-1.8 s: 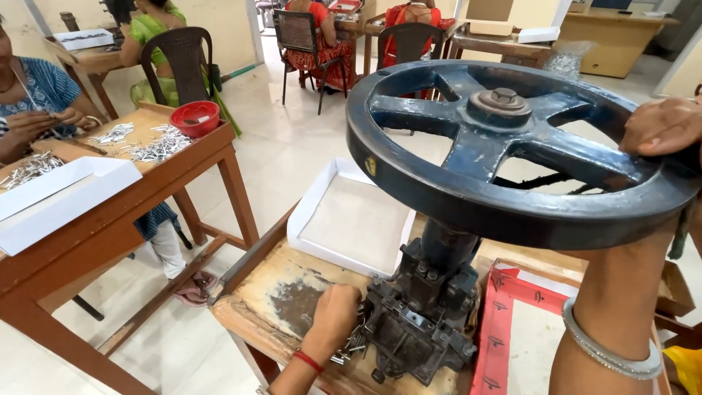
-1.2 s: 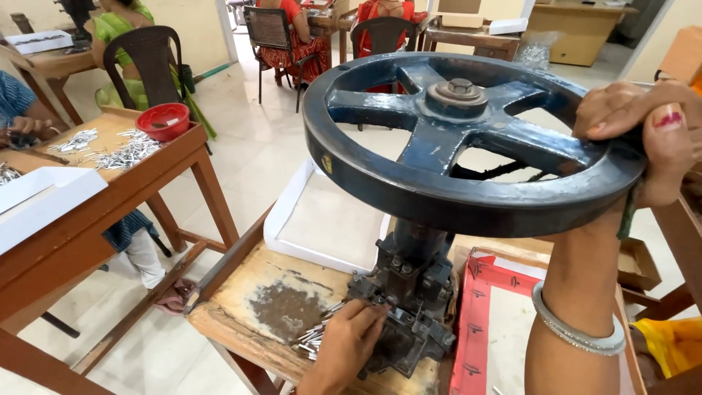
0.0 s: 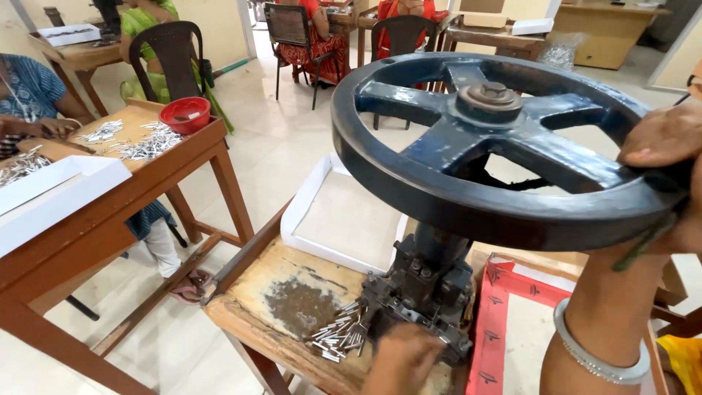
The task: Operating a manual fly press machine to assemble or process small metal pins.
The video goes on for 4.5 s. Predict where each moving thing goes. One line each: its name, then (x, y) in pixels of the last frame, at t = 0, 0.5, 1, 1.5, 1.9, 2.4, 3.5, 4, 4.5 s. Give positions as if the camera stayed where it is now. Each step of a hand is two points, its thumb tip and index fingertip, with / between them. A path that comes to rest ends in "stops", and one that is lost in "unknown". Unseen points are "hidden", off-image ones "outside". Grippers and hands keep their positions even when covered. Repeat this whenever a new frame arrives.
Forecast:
left hand: (439, 359)/(443, 349) (326, 324)/(325, 322) (299, 304)/(312, 299) (305, 299)/(305, 302) (382, 322)/(385, 312) (401, 314)/(401, 314) (403, 325)/(407, 314) (435, 358)/(441, 355) (309, 301)/(305, 303)

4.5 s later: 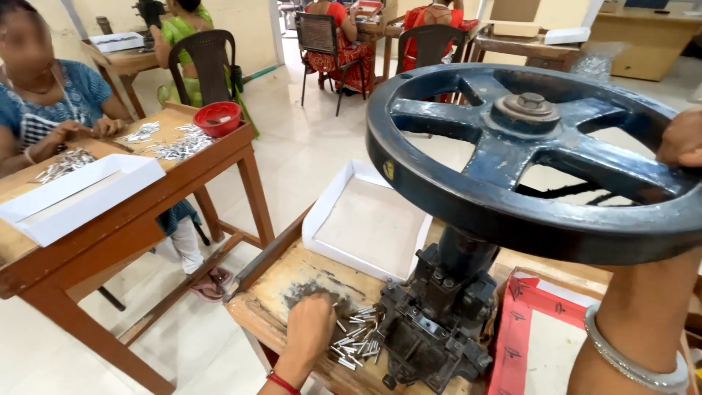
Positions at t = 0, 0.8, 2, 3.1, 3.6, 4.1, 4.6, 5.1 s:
blue spoked flywheel: (524, 122) (513, 122) hidden (512, 123) (503, 123) (503, 123) (503, 122) (507, 126)
left hand: (331, 307)/(327, 309) (418, 325)/(423, 328) (337, 334)/(343, 328) (419, 329)/(418, 331) (427, 344)/(435, 337) (337, 341)/(334, 343) (415, 335)/(417, 325) (415, 327)/(417, 330)
right hand: (691, 127)/outside outside unknown

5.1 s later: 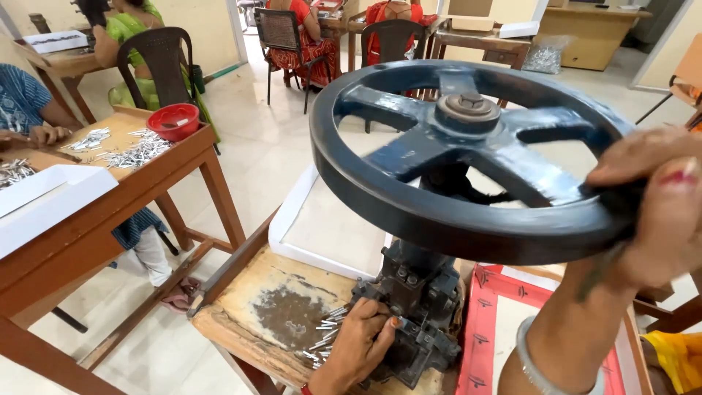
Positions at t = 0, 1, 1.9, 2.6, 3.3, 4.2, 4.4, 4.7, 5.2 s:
left hand: (391, 323)/(393, 326) (313, 341)/(310, 340) (357, 340)/(362, 325) (303, 339)/(303, 342) (395, 328)/(388, 325) (403, 335)/(403, 325) (431, 378)/(439, 369) (327, 328)/(327, 324) (328, 327)/(324, 321)

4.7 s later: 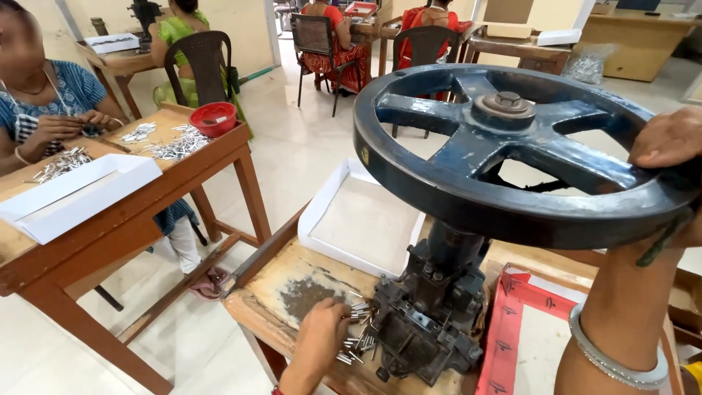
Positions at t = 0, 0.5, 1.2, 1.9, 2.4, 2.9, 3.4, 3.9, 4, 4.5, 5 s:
left hand: (350, 321)/(350, 317) (352, 320)/(348, 314) (411, 321)/(417, 324) (444, 363)/(452, 356) (341, 322)/(341, 323) (407, 329)/(408, 319) (410, 325)/(415, 325) (423, 331)/(421, 320) (423, 332)/(424, 322) (355, 322)/(352, 320) (352, 329)/(360, 308)
right hand: (680, 166)/(646, 167) outside/(658, 168) outside/(693, 137) outside/(667, 170) unknown

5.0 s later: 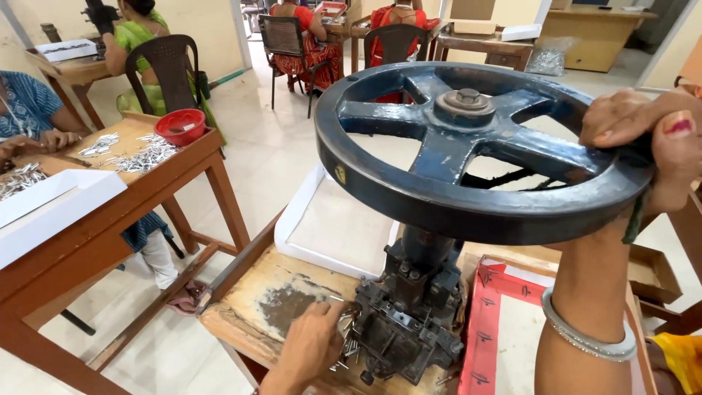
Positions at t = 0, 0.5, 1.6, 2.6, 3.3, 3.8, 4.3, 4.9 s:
left hand: (334, 332)/(341, 311) (395, 324)/(387, 321) (430, 370)/(436, 365) (396, 322)/(393, 319) (399, 326)/(397, 325) (429, 369)/(433, 364) (325, 312)/(327, 308) (395, 321)/(387, 320)
right hand: (656, 135)/(608, 139) (657, 129)/(608, 136) (667, 131)/(623, 157) (659, 114)/(610, 140) (490, 184)/(494, 215) (628, 172)/(583, 180) unknown

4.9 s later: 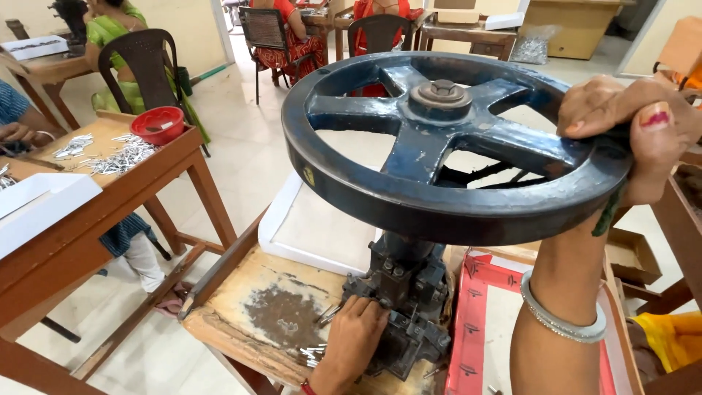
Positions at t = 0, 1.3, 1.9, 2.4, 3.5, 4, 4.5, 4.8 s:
left hand: (387, 316)/(380, 315) (339, 303)/(340, 298) (374, 318)/(379, 304) (389, 315)/(387, 317) (351, 305)/(352, 299) (338, 304)/(339, 299) (391, 315)/(386, 311) (385, 309)/(391, 311)
right hand: (641, 114)/(589, 124) (640, 127)/(597, 139) (642, 109)/(588, 133) (639, 120)/(597, 132) (648, 127)/(597, 147) (646, 113)/(595, 136) (648, 109)/(588, 133) (636, 110)/(589, 135)

